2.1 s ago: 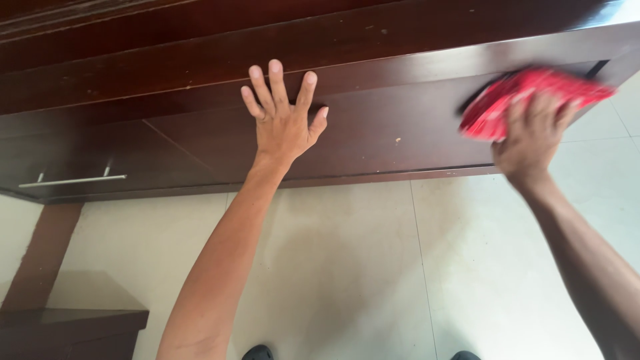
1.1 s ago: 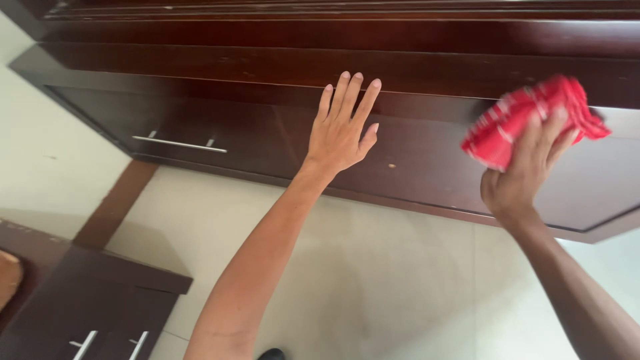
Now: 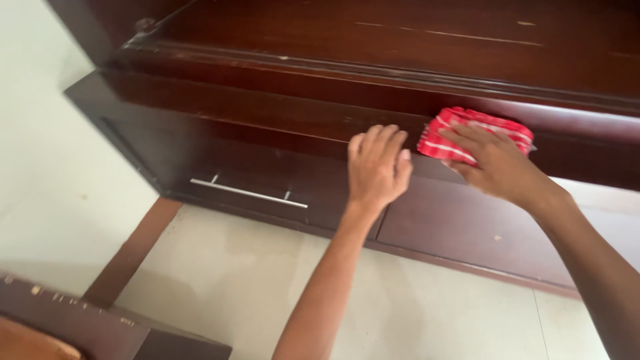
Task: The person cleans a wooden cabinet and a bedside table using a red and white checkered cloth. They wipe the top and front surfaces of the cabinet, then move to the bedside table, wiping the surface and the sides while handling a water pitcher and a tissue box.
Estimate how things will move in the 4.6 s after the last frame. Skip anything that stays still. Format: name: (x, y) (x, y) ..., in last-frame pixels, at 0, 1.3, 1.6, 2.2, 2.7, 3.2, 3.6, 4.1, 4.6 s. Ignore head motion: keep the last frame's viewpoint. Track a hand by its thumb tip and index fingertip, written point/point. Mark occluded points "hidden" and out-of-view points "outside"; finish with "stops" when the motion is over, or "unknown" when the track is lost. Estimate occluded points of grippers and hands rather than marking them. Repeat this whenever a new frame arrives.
red and white checkered cloth: (474, 136) (248, 147) (213, 124) (58, 159) outside outside outside outside outside
left hand: (406, 152)/(403, 130) (202, 172)/(166, 148) (160, 147)/(121, 133) (64, 198)/(10, 185) outside outside outside outside outside
right hand: (450, 164)/(448, 129) (246, 134)/(228, 118) (211, 114)/(199, 105) (75, 148)/(60, 139) outside outside outside (40, 358)/outside outside

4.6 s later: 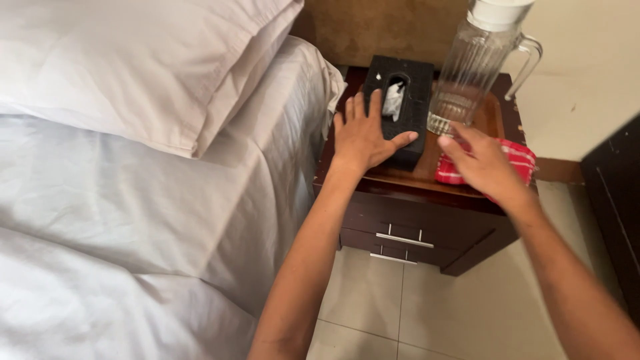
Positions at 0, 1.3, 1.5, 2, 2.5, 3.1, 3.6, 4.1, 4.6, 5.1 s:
red and white checkered cloth: (487, 163) (487, 163) (487, 163) (487, 163) (487, 163) (487, 163) (487, 163) (487, 163) (487, 163) (498, 240)
black tissue box: (394, 108) (420, 54) (460, 37) outside outside outside outside hidden hidden hidden
left hand: (419, 139)/(377, 88) (411, 78)/(389, 77) (450, 55)/(422, 52) (629, 68)/(582, 57) outside outside outside outside (470, 212)/(473, 196) (436, 211)/(416, 177)
right hand: (440, 145)/(448, 125) (447, 81)/(445, 61) (489, 60)/(490, 30) outside outside outside outside outside (475, 245)/(482, 209) (452, 262)/(455, 232)

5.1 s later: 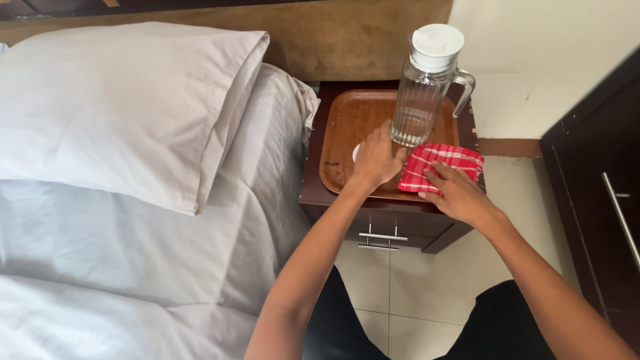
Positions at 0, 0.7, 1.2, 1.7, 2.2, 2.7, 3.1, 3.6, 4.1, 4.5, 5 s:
red and white checkered cloth: (441, 168) (436, 165) (454, 163) (448, 101) (442, 102) (436, 103) (434, 112) (424, 114) (421, 116) (415, 100) (415, 104)
glass pitcher with white lid: (423, 88) (422, 92) (418, 103) (414, 105) (412, 103) (410, 102) (406, 100) (398, 101) (397, 110) stops
left hand: (404, 150)/(386, 119) (445, 98)/(404, 64) (429, 110)/(405, 71) (417, 117)/(407, 75) (404, 116)/(403, 72) (394, 117)/(402, 82) (392, 113)/(380, 82) (402, 108)/(388, 74) (391, 119)/(377, 94) (387, 123)/(375, 88) (409, 108)/(398, 87)
right hand: (421, 197)/(428, 170) (429, 176)/(433, 173) (466, 162)/(462, 173) (450, 90)/(439, 91) (443, 87)/(437, 104) (436, 88)/(429, 103) (435, 99)/(431, 96) (429, 102)/(423, 105) (429, 108)/(422, 117) (428, 89)/(419, 99) (422, 100)/(425, 78)

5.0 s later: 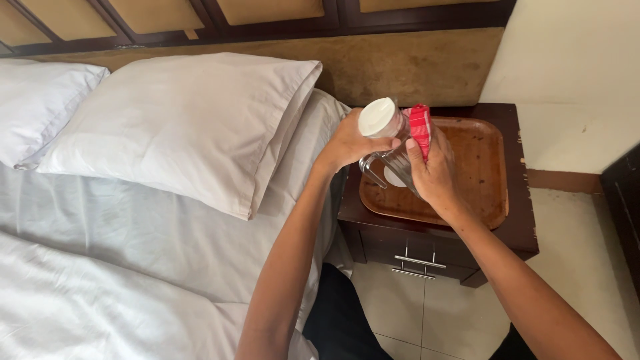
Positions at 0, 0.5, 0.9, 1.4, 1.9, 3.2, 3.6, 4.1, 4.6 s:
red and white checkered cloth: (420, 130) (425, 133) (429, 142) (438, 125) (430, 128) (434, 127) (461, 128) (435, 126) (461, 122)
glass pitcher with white lid: (394, 146) (400, 154) (401, 155) (413, 157) (403, 156) (406, 149) (416, 145) stops
left hand: (399, 145)/(390, 123) (400, 154)/(387, 113) (394, 158)/(394, 113) (406, 157)/(408, 112) (387, 166)/(387, 115) (407, 145)/(394, 116) (401, 141)/(384, 106) (401, 154)/(387, 105) (394, 152)/(393, 97)
right hand: (410, 138)/(413, 117) (418, 143)/(421, 122) (424, 148)/(422, 133) (437, 130)/(422, 133) (428, 130)/(419, 140) (429, 136)/(421, 112) (456, 134)/(450, 117) (429, 135)/(422, 113) (463, 124)/(457, 139)

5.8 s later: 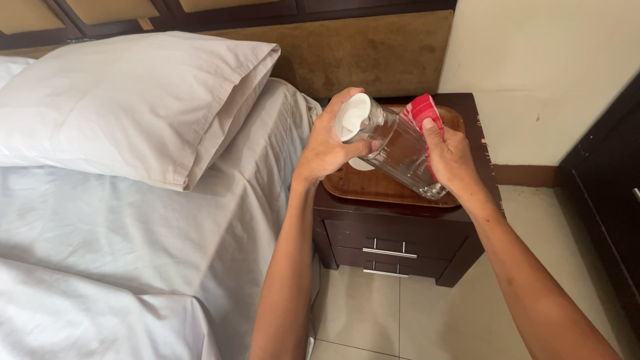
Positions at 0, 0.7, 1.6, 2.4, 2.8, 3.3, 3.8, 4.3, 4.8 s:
red and white checkered cloth: (425, 120) (420, 117) (431, 110) (441, 118) (455, 112) (457, 109) (458, 120) (478, 82) (456, 96)
glass pitcher with white lid: (393, 145) (381, 127) (389, 113) (408, 104) (421, 96) (422, 91) (418, 101) (417, 111) (417, 111)
left hand: (375, 148)/(363, 93) (382, 125)/(345, 85) (414, 111)/(376, 79) (421, 115)/(380, 81) (439, 119)/(391, 84) (444, 124)/(392, 85) (427, 147)/(386, 103) (377, 145)/(367, 119) (369, 154)/(358, 142)
right hand: (428, 120)/(419, 134) (421, 121)/(416, 131) (426, 109)/(417, 122) (438, 114)/(422, 118) (452, 106)/(436, 111) (449, 107)/(439, 118) (463, 106)/(457, 120) (485, 85)/(475, 85) (458, 98)/(451, 95)

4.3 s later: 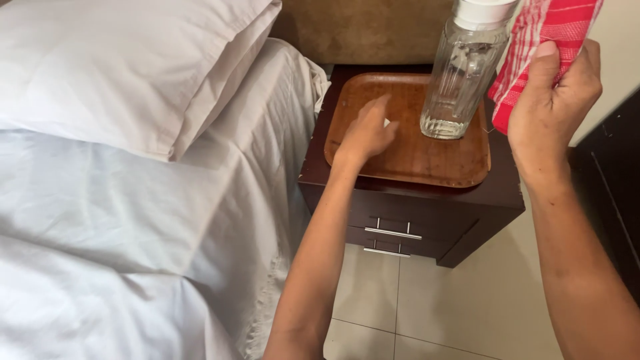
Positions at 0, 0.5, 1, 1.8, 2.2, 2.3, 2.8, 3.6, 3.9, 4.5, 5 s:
red and white checkered cloth: (540, 52) (511, 68) (514, 92) (546, 115) outside outside hidden hidden hidden hidden hidden
left hand: (396, 125)/(387, 95) (383, 135)/(372, 121) (399, 141)/(386, 112) (529, 168)/(520, 117) outside outside unknown
right hand: (549, 56)/(534, 56) (513, 70)/(504, 66) (519, 89)/(515, 84) (555, 112)/(553, 121) outside outside unknown

